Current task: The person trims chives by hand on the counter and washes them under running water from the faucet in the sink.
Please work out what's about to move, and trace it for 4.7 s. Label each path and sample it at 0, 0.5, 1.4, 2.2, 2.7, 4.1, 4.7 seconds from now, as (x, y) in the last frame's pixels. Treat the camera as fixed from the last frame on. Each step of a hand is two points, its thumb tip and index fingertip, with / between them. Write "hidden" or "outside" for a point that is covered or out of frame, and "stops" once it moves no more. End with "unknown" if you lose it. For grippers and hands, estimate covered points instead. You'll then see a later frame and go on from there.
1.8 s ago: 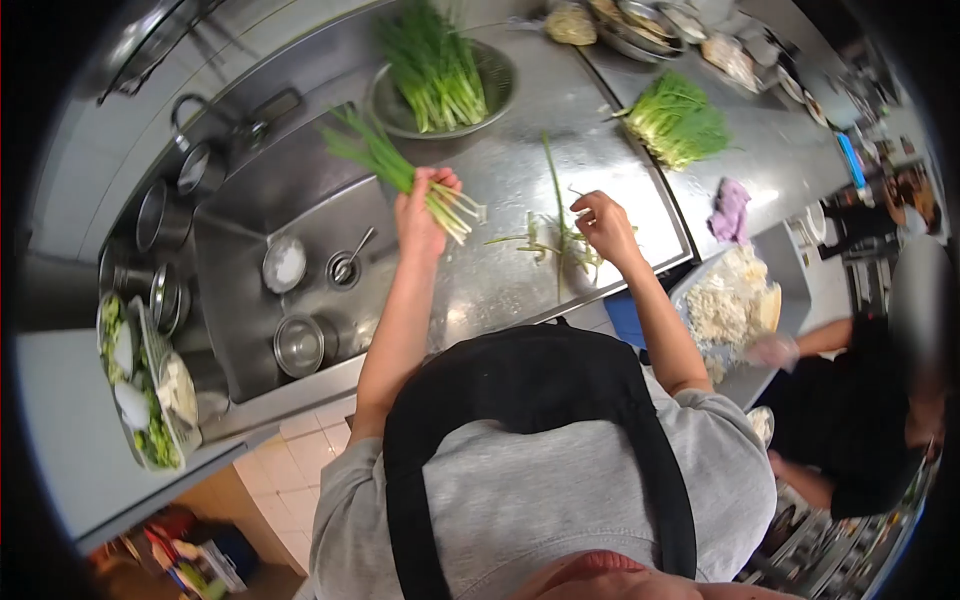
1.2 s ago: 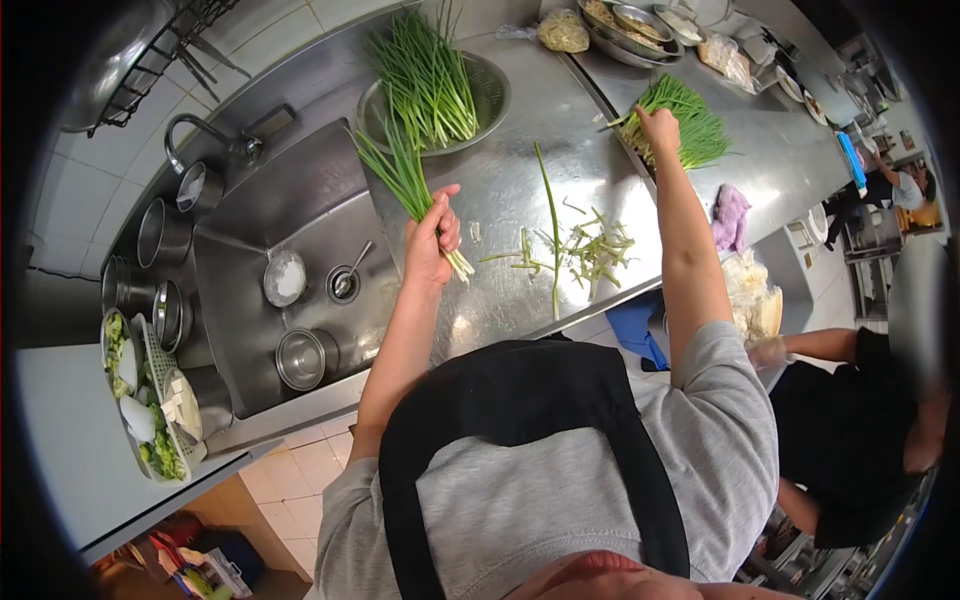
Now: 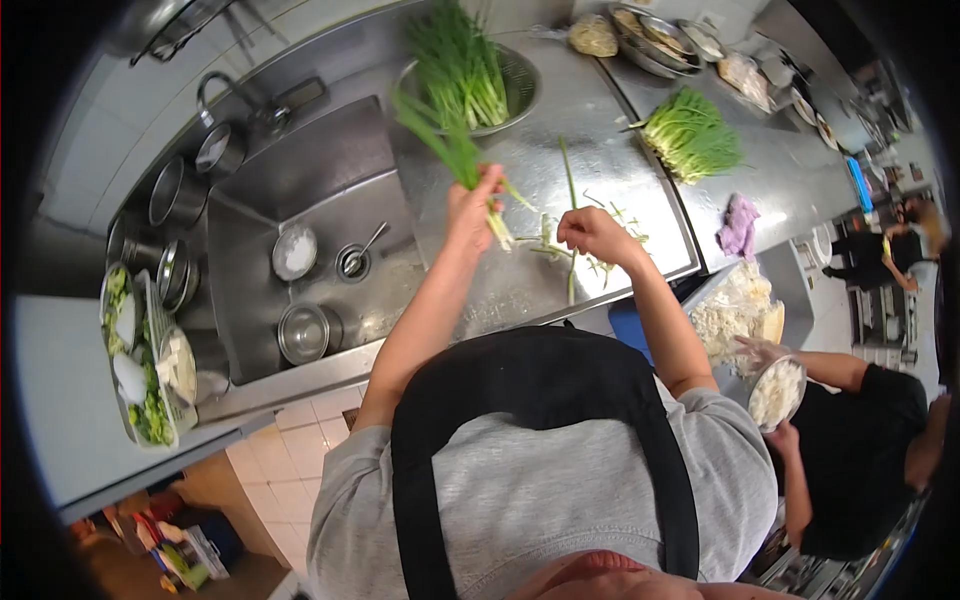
bunch of trimmed chives: (458, 154) (450, 166) (503, 157) (435, 160) (469, 159) (468, 165) (495, 157)
single chive stalk: hidden hidden (541, 175) (506, 178) (517, 189) hidden hidden
left hand: (501, 170)/(499, 174) (476, 180)/(483, 176) (542, 179)/(539, 175) (474, 162)/(471, 165) (507, 172)/(506, 166) (497, 177)/(506, 179) (531, 175)/(531, 173)
right hand: (565, 229)/(566, 235) (669, 135)/(679, 142) (549, 205)/(549, 208) (563, 192)/(562, 199) (551, 215)/(549, 218) (657, 128)/(665, 136) (625, 160)/(629, 164)

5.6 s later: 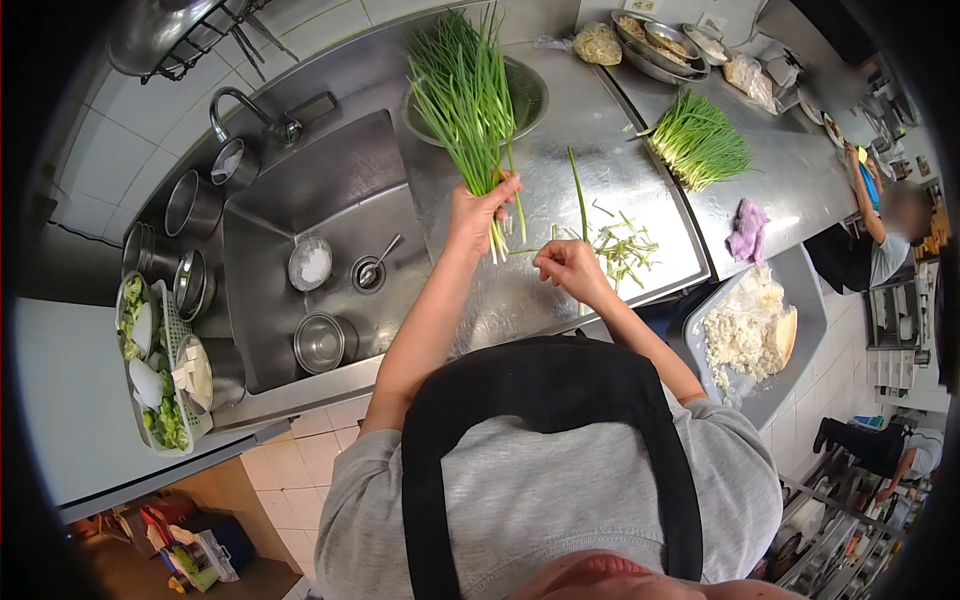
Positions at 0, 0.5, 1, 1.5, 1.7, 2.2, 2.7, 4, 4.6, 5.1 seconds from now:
bunch of trimmed chives: (477, 162) (519, 184) (552, 204) (568, 200) (538, 174) (544, 163) (574, 167) (664, 195) (651, 193) (646, 196)
single chive stalk: (511, 168) (569, 138) hidden hidden hidden hidden hidden hidden hidden hidden
single chive stalk: hidden hidden hidden hidden hidden hidden (727, 185) (706, 193) hidden hidden
left hand: (518, 179)/(512, 179) (548, 217)/(542, 209) (571, 240)/(563, 236) (590, 235)/(586, 229) (563, 203)/(561, 203) (561, 185)/(567, 195) (603, 186)/(603, 184) (670, 232)/(664, 227) (662, 228)/(656, 222) (662, 231)/(656, 225)
right hand: (539, 261)/(540, 266) (623, 149)/(623, 144) (651, 140)/(654, 137) (703, 150)/(703, 149) (649, 223)/(650, 214) (713, 175)/(719, 189) (717, 184)/(716, 179) (732, 207)/(733, 198) (714, 229)/(714, 228) (739, 224)/(739, 225)

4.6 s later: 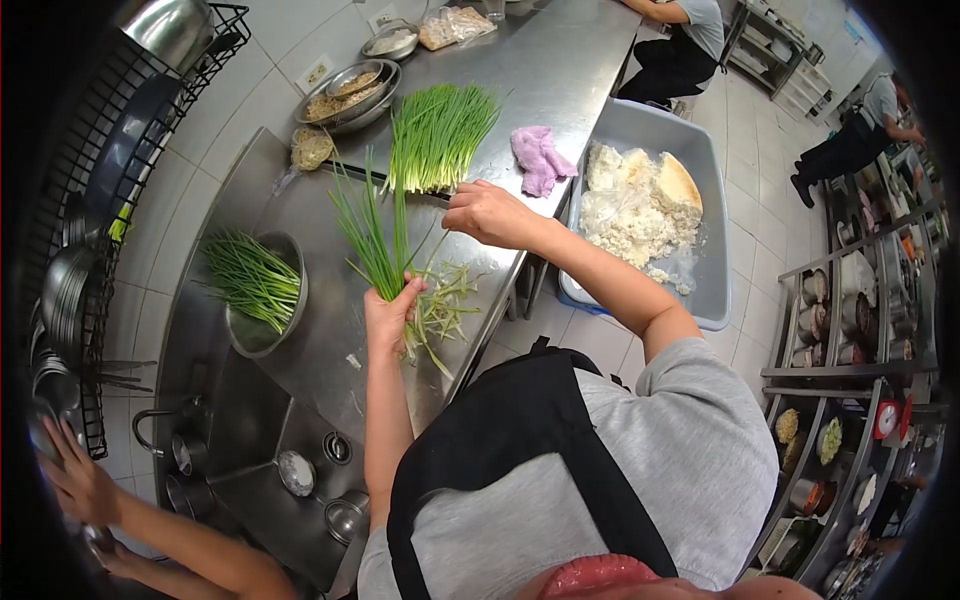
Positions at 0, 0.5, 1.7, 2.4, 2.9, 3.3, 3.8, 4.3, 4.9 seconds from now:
bunch of trimmed chives: (384, 264) (387, 267) (283, 366) (299, 324) (262, 373) (300, 362) stops
single chive stalk: hidden hidden hidden (333, 307) (286, 366) (320, 362) (313, 342) (324, 357) hidden
left hand: (419, 278)/(413, 277) (423, 278)/(418, 275) (303, 358)/(312, 362) (326, 322)/(329, 320) (286, 364)/(290, 362) (325, 367)/(329, 352) (339, 365)/(337, 358) (332, 359)/(334, 358) (321, 351)/(327, 345)
right hand: (456, 230)/(458, 227) (488, 188)/(493, 185) (393, 171)/(408, 166) (356, 336)/(357, 332) (389, 351)/(392, 346) (388, 347)/(391, 340) (347, 368)/(353, 367) (351, 355)/(356, 357) (388, 333)/(380, 321)

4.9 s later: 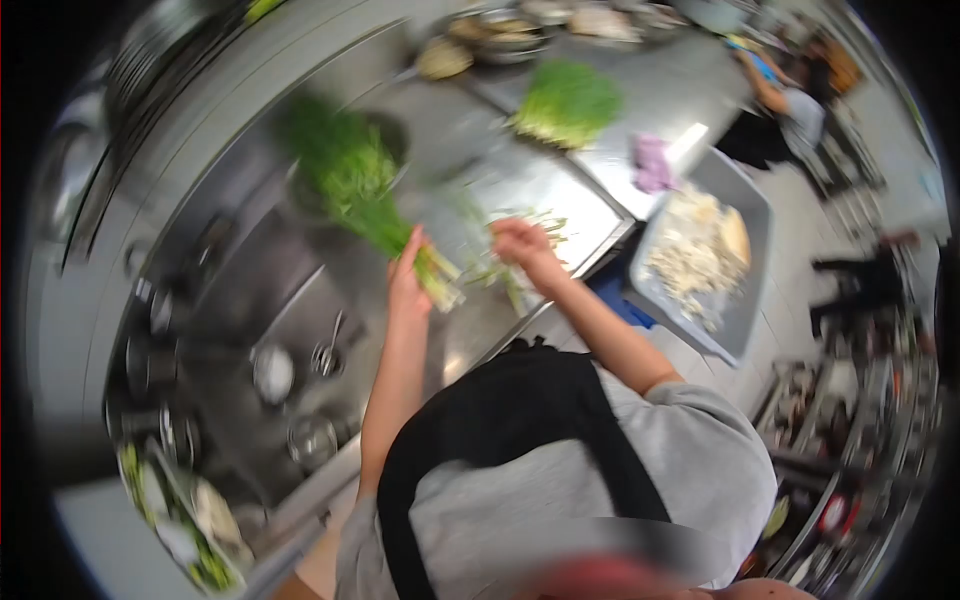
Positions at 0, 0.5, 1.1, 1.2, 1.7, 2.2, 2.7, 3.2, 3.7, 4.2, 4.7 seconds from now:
bunch of trimmed chives: (390, 235) (407, 208) (385, 207) (380, 206) (250, 339) (197, 397) (179, 349) (170, 323) (165, 345) (181, 342) (185, 330)
left hand: (418, 233)/(422, 231) (443, 224)/(444, 215) (421, 209)/(429, 207) (414, 208)/(420, 206) (267, 310)/(271, 315) (202, 373)/(207, 368) (184, 330)/(188, 323) (178, 300)/(184, 293) (172, 319)/(179, 314) (182, 317)/(185, 312) (186, 312)/(193, 301)
right hand: (500, 242)/(493, 229) (499, 274)/(492, 276) (517, 226)/(518, 212) (503, 224)/(504, 199) (362, 256)/(354, 256) (246, 280)/(248, 279) (184, 260)/(184, 252) (193, 268)/(191, 261) (196, 302)/(202, 307) (190, 305)/(204, 307) (205, 303)/(217, 297)

